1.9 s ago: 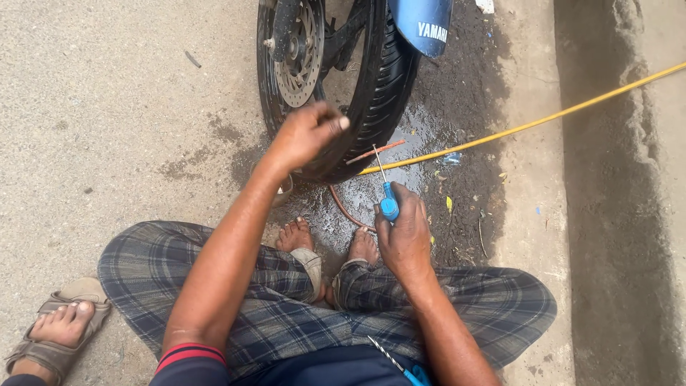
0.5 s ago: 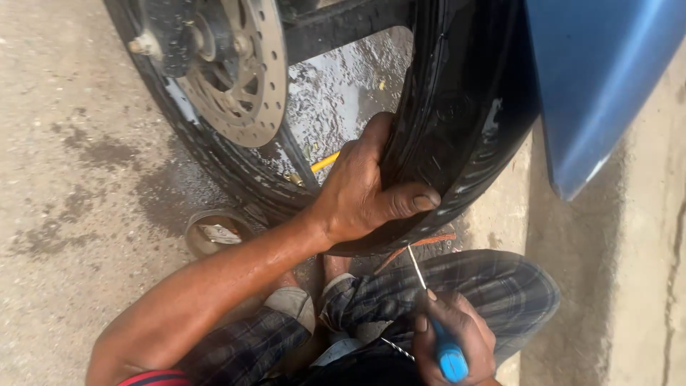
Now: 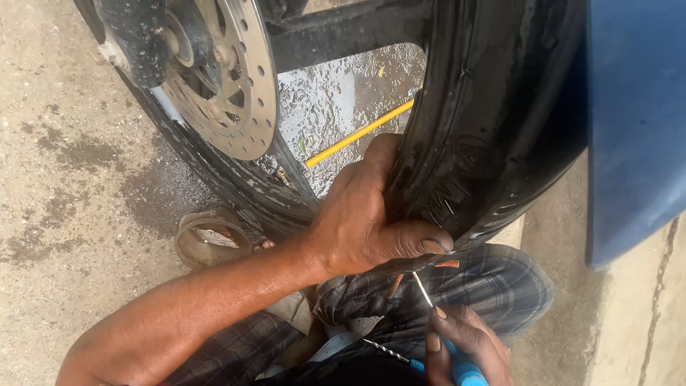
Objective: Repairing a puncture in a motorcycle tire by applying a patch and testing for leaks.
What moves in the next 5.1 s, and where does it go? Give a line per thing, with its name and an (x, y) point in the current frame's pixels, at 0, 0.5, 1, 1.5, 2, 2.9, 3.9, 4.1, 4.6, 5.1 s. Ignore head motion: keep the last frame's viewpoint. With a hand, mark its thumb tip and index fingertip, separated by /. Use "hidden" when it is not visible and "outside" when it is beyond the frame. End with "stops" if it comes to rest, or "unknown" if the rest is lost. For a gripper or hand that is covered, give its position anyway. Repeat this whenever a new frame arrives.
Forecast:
blue-handled plug insertion needle: (459, 359) (466, 360) (469, 351) (463, 334) (459, 328) (440, 305) (415, 322) (422, 348) (512, 358) (396, 370)
orange tire plug strip: (413, 269) (422, 276) (427, 280) hidden hidden hidden hidden hidden (385, 314) (385, 314)
left hand: (438, 251)/(412, 151) (438, 255)/(413, 152) (436, 255)/(413, 152) (437, 259)/(412, 156) (437, 257)/(411, 154) (427, 274)/(378, 127) (391, 264)/(384, 276) (389, 256)/(389, 271) (356, 258)/(371, 279) (361, 229)/(305, 208)
right hand: (434, 324)/(437, 317) (433, 328)/(436, 317) (436, 326)/(443, 306) (430, 314)/(435, 292) (428, 310)/(439, 302) (412, 297)/(425, 284) (416, 351)/(381, 304) (404, 379)/(396, 332) (503, 361)/(502, 354) (393, 385)/(394, 381)

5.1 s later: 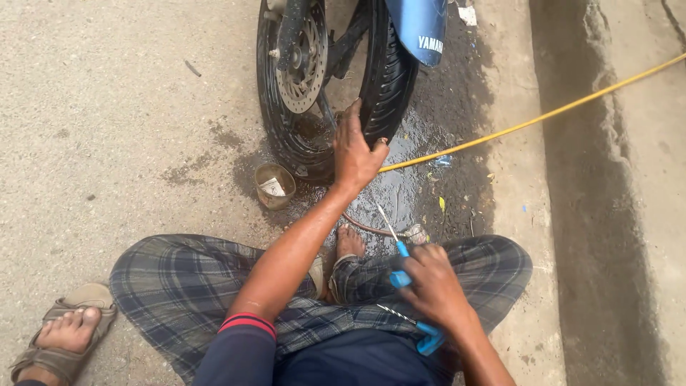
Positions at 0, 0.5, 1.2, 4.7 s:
blue-handled plug insertion needle: (402, 257) (332, 224) (274, 162) (522, 299)
cut plastic tool container: (274, 186) (274, 186) (279, 159) (533, 303)
left hand: (379, 144)/(352, 99) (267, 131)/(249, 109) (271, 173)/(266, 162) unknown
right hand: (402, 286)/(400, 262) (345, 247)/(324, 231) (282, 205)/(278, 166) (538, 344)/(540, 322)

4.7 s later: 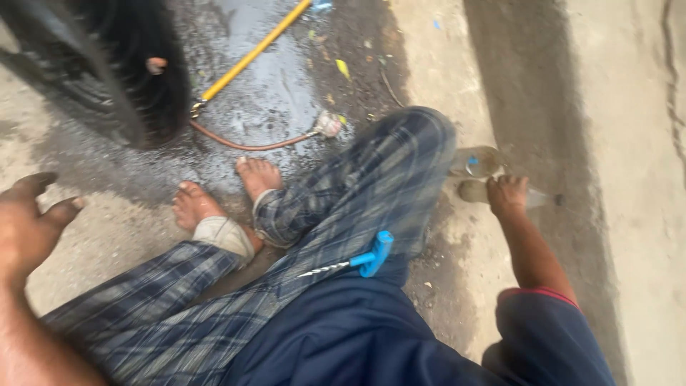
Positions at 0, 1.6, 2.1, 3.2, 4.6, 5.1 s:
cut plastic tool container: (475, 162) (475, 162) (475, 162) (475, 162) (475, 162) (460, 180)
clear plastic water bottle: (506, 194) (639, 52) (352, 27) (605, 57) (672, 107) (672, 107)
right hand: (496, 200)/(494, 177) outside (385, 41)/outside (672, 66)/(645, 30) (589, 178)/(639, 175) (450, 202)/(464, 186)

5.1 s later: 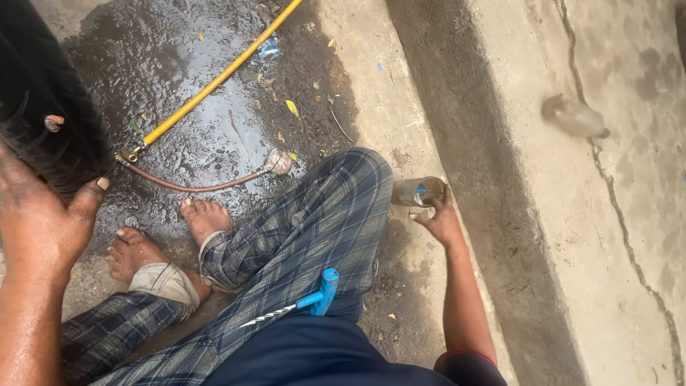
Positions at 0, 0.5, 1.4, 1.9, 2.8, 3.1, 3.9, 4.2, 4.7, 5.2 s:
blue T-handle spiral reamer: (313, 298) (313, 298) (313, 298) (303, 292) (434, 151) (547, 125) hidden hidden hidden hidden
cut plastic tool container: (419, 193) (567, 134) hidden hidden (591, 172) stops
pressure gauge with brown hose: (279, 162) (279, 162) (279, 162) (279, 162) (279, 162) (279, 162) (260, 174) (267, 161) (343, 108) (221, 66)
left hand: (101, 183)/(8, 135) (96, 173)/(41, 139) (103, 153)/(29, 119) (34, 128)/(15, 118) (135, 178)/(52, 112) (127, 193)/(34, 127) (132, 183)/(15, 140) (125, 178)/(13, 134) (21, 57)/(17, 45) (54, 60)/(75, 72)
right hand: (413, 214)/(425, 199) (570, 155)/(565, 165) (386, 238)/(389, 223) (329, 306)/(312, 283) (447, 138)/(448, 144) (552, 130)/(547, 132) (270, 182)/(261, 165) (275, 163)/(273, 157) (325, 42)/(317, 39) outside

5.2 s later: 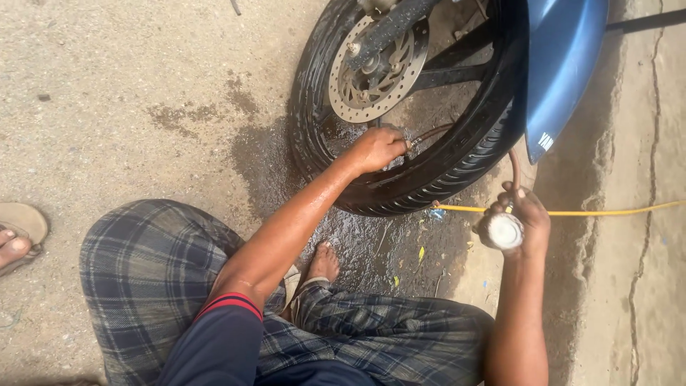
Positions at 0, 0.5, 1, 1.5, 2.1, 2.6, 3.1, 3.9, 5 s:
pressure gauge with brown hose: (504, 229) (491, 217) (483, 224) (525, 247) (469, 284) (469, 284) (469, 284) (469, 284) hidden
yellow air hose: (557, 213) (557, 213) (557, 213) (557, 213) (557, 213) (575, 169) (544, 199) (535, 139) (516, 144)
left hand: (409, 144)/(398, 149) (404, 140)/(389, 157) (398, 149)/(379, 168) (398, 137)/(385, 153) (410, 152)/(397, 135) (423, 174)/(405, 128) (433, 190)/(408, 124) (426, 200)/(399, 123) (408, 201)/(392, 124)
right hand: (522, 194)/(510, 186) (503, 177)/(493, 173) (492, 183)/(483, 176) (544, 224)/(545, 218) (458, 249)/(463, 236) (377, 166)/(368, 154) (411, 151)/(395, 150) (406, 135)/(404, 160) (384, 131)/(379, 138)

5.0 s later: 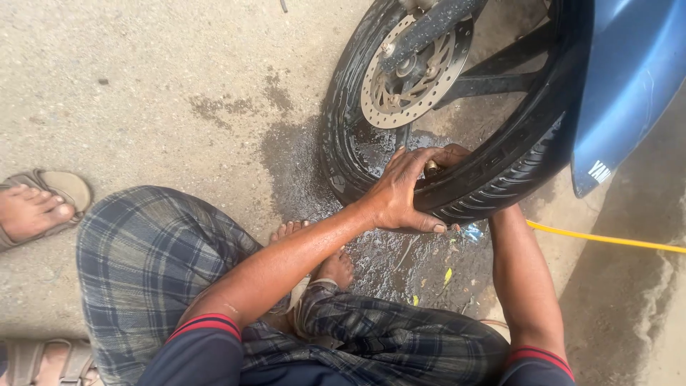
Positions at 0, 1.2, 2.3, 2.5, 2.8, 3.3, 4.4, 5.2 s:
yellow air hose: (590, 237) (650, 255) outside outside outside outside outside outside
left hand: (440, 234)/(436, 147) (440, 234)/(435, 154) (436, 233)/(429, 156) (435, 233)/(429, 156) (431, 233)/(427, 157) (430, 233)/(427, 156) (433, 234)/(424, 160) (430, 233)/(416, 158)
right hand: (426, 152)/(420, 157) (513, 213)/(481, 171) (504, 212)/(471, 171) (503, 213)/(469, 172) (501, 216)/(473, 182) (508, 240)/(497, 223) (487, 212)/(459, 168) (493, 217)/(456, 159)

